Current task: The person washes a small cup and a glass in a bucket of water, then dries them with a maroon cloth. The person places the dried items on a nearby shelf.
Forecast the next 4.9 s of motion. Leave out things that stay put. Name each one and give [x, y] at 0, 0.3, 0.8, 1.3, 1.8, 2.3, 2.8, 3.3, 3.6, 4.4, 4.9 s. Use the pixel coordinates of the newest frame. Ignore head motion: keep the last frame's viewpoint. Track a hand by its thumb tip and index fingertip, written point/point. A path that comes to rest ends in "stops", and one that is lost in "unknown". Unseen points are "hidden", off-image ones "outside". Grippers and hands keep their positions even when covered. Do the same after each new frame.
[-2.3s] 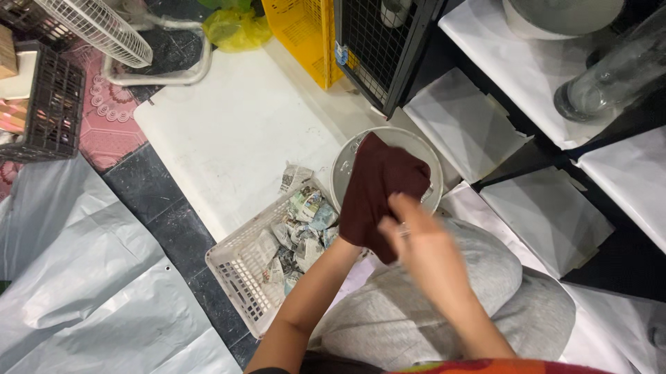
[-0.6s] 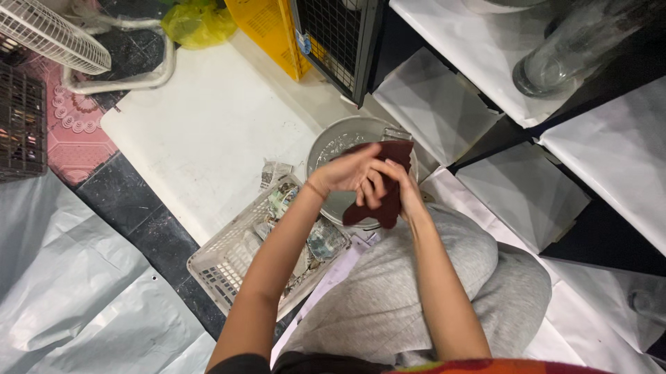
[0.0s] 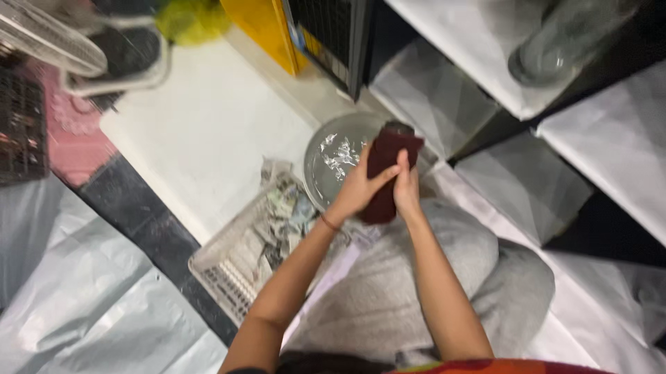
maroon cloth: [388, 171] [389, 158] [392, 169] [387, 181] [391, 163] [377, 198] [380, 201] [380, 230] [399, 211] [335, 237] [356, 242]
ribbed clear drinking glass: [395, 133] [391, 129] [382, 162] [374, 193] [376, 178] [379, 164] [367, 183] [331, 177] [333, 189] [342, 225] [334, 212]
left hand: [395, 169]/[373, 141] [391, 167]/[374, 141] [386, 187]/[377, 158] [384, 218]/[374, 166] [379, 206]/[342, 138] [367, 215]/[351, 155] [376, 155]/[399, 158] [300, 154]/[311, 153] [299, 171]/[312, 170] [301, 188]/[316, 191] [293, 178]/[312, 180]
right hand: [403, 150]/[391, 143] [400, 149]/[389, 146] [429, 142]/[400, 138] [386, 154]/[388, 144] [383, 145]/[409, 132] [383, 196]/[382, 174] [389, 177]/[369, 175] [381, 213]/[380, 205] [414, 225]/[435, 200] [375, 264]/[331, 237] [359, 263]/[391, 247]

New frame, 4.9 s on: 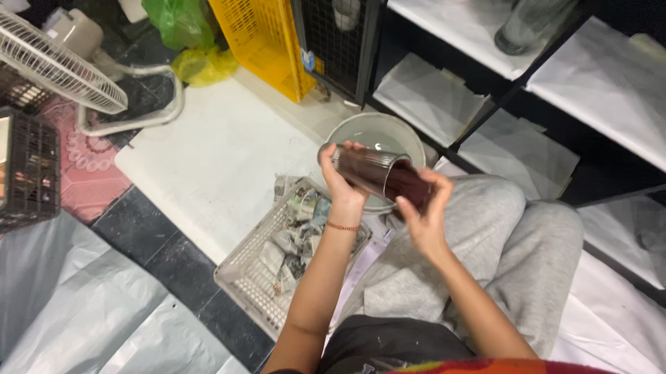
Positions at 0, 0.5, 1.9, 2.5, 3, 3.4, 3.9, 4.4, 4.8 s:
maroon cloth: [393, 180] [373, 174] [381, 170] [381, 171] [377, 177] [373, 158] [379, 159] [414, 183] [437, 168]
ribbed clear drinking glass: [366, 170] [385, 175] [385, 165] [378, 160] [382, 172] [388, 167] [391, 166] [352, 172] [362, 188]
left hand: [330, 144]/[346, 144] [362, 152]/[374, 155] [365, 139]/[373, 129] [356, 135]/[372, 124] [361, 151]/[373, 138] [371, 131]/[377, 135] [368, 134]/[378, 124] [332, 144]/[340, 148] [338, 162]/[351, 165]
right hand: [398, 198]/[423, 179] [408, 210]/[374, 176] [388, 204]/[383, 162] [375, 192]/[385, 155] [383, 210]/[376, 153] [393, 203]/[376, 153] [391, 197]/[379, 158] [432, 196]/[423, 164] [438, 145]/[441, 135]

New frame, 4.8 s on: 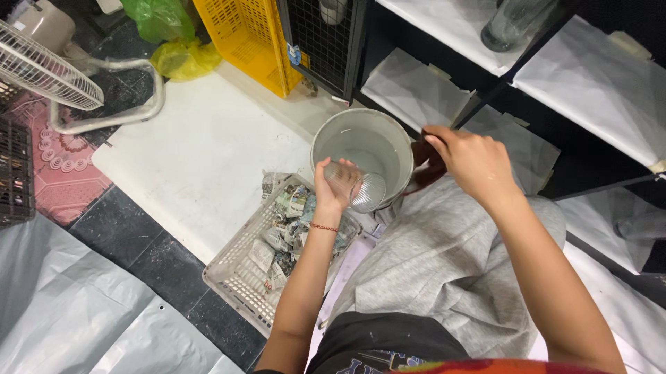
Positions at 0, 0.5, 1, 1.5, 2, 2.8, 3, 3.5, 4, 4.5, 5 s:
maroon cloth: [427, 163] [421, 153] [385, 196] [375, 199] [380, 203] [402, 228] [384, 245] [407, 236] [405, 231] [396, 233] [405, 196]
ribbed clear drinking glass: [352, 185] [360, 188] [360, 186] [354, 176] [347, 161] [356, 170] hidden hidden hidden hidden hidden
left hand: [327, 159]/[340, 161] [335, 161]/[350, 163] [345, 163]/[366, 158] [348, 153]/[361, 158] [345, 166]/[355, 152] [400, 196]/[403, 173] [403, 206]/[394, 204] [382, 239]/[408, 188] [393, 231]/[414, 189] [362, 189]/[387, 194] [366, 156]/[369, 163]
right hand: [428, 140]/[430, 129] [429, 121]/[422, 105] [399, 181]/[377, 145] [402, 202]/[380, 179] [392, 202]/[390, 176] [411, 213]/[392, 197] [412, 236]/[384, 223] [417, 222]/[398, 205] [432, 227]/[402, 208] [426, 228]/[396, 213] [426, 189]/[414, 166]

